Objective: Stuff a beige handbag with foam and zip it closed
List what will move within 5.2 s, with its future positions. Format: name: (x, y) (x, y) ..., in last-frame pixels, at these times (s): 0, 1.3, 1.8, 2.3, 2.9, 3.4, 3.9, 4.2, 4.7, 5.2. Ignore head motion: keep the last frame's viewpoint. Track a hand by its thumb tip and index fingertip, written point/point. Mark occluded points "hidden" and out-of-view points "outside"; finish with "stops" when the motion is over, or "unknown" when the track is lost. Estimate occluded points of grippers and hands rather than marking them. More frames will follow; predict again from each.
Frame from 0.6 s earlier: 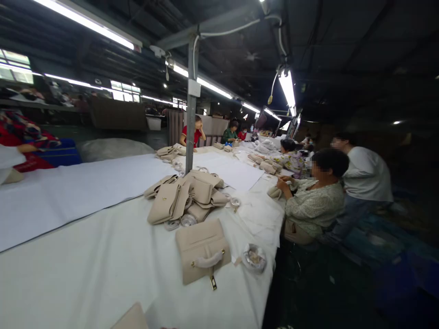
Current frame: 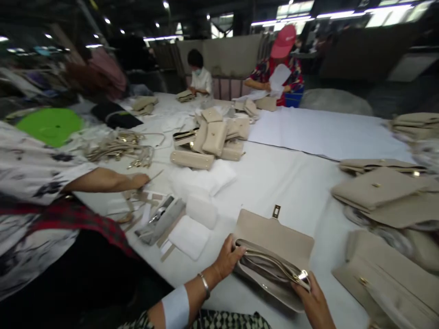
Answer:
beige handbag: (271, 260) hidden hidden (254, 298) stops
white foam sheet: (189, 237) hidden hidden hidden (267, 251) (262, 268) (258, 267) (250, 263) (255, 270) (271, 270)

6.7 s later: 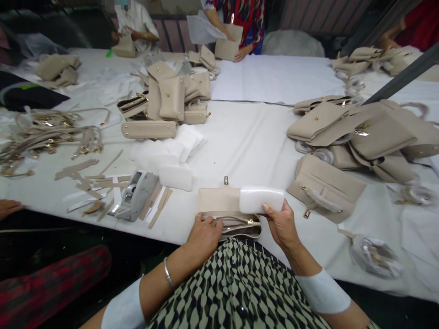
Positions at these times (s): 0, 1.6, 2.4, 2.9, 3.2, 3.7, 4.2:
beige handbag: (230, 219) (229, 212) (228, 210) (228, 212) (230, 212) (233, 206) (233, 203)
white foam sheet: (261, 201) (227, 225) (227, 221) (231, 219) (233, 218) (238, 216) (237, 215)
left hand: (219, 233)/(221, 229) (219, 242)/(223, 233) (221, 233)/(224, 230) (225, 234)/(226, 232) (224, 233)/(225, 233) (224, 219)/(223, 223) (230, 221)/(225, 215)
right hand: (265, 205)/(270, 195) (234, 229)/(232, 227) (233, 230)/(232, 229) (233, 228)/(233, 229) (233, 233)/(234, 233) (242, 224)/(239, 213) (244, 217)/(242, 215)

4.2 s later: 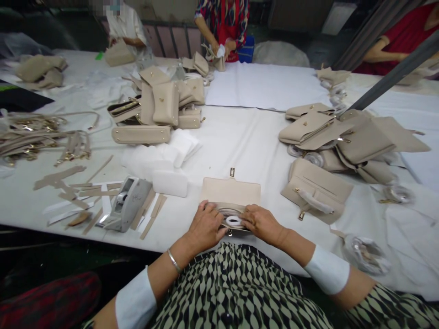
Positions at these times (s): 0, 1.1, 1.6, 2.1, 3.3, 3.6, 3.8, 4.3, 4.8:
white foam sheet: (234, 220) (234, 223) (228, 224) (223, 224) hidden hidden hidden hidden (213, 215)
left hand: (227, 226)/(222, 220) (221, 216)/(224, 215) (221, 219)/(219, 221) (210, 210)/(208, 201) unknown
right hand: (241, 221)/(238, 219) (243, 222)/(245, 226) (233, 228)/(231, 229) (232, 230)/(230, 229) unknown

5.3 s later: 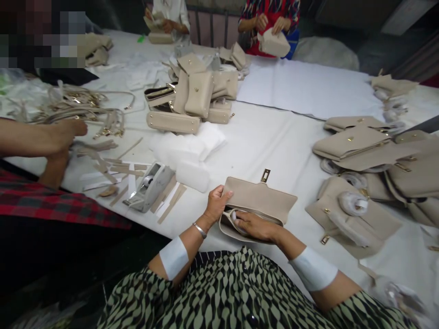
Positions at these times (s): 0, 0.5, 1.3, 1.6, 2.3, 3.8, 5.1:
left hand: (232, 192)/(231, 191) (233, 191)/(232, 191) (236, 229)/(238, 221) (235, 218)/(232, 221) (262, 229)/(271, 227) (260, 231)/(260, 234) (268, 230)/(265, 227)
right hand: (234, 221)/(230, 221) (233, 229)/(232, 229) (245, 235)/(244, 219) (253, 227)/(249, 222) (279, 236)/(275, 228) (279, 241)/(272, 231) (276, 243)/(274, 238)

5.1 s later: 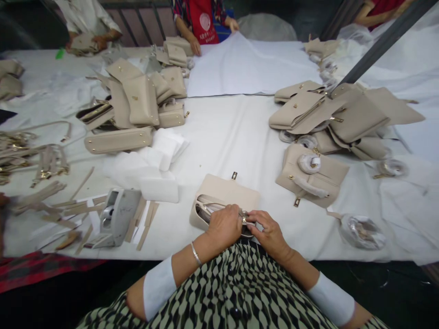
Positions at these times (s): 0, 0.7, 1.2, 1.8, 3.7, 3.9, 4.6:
beige handbag: (224, 208) (223, 207) (218, 208) (234, 207) hidden (347, 92) (347, 92)
beige handbag: (119, 140) (119, 140) (119, 140) (119, 140) (109, 94) (148, 130) (246, 212)
left hand: (240, 217)/(238, 214) (246, 225)/(246, 220) (245, 216)/(245, 216) (206, 194)/(204, 196) (119, 116)/(91, 83) (162, 153)/(154, 142) (179, 203)/(175, 199)

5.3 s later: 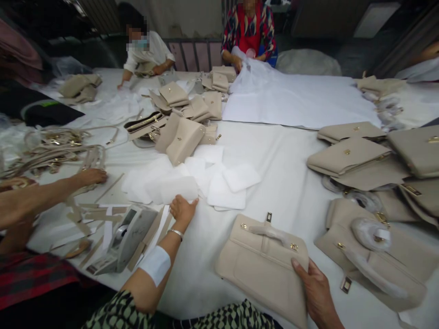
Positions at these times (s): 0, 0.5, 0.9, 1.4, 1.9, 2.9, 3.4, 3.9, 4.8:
beige handbag: (264, 265) (257, 251) (257, 275) (250, 282) (248, 276) (259, 271) (249, 272) (238, 274) (247, 265)
white foam sheet: (177, 189) (199, 167) stops
left hand: (197, 199)/(182, 196) (236, 212)/(234, 201) (218, 275)/(223, 281) (222, 311)/(222, 316) (221, 297)/(230, 297) (265, 252)/(266, 252) unknown
right hand: (295, 259)/(294, 248) (291, 269)/(286, 256) (304, 287)/(289, 271) (283, 283)/(271, 258) (279, 272)/(274, 262) (266, 264)/(270, 258) unknown

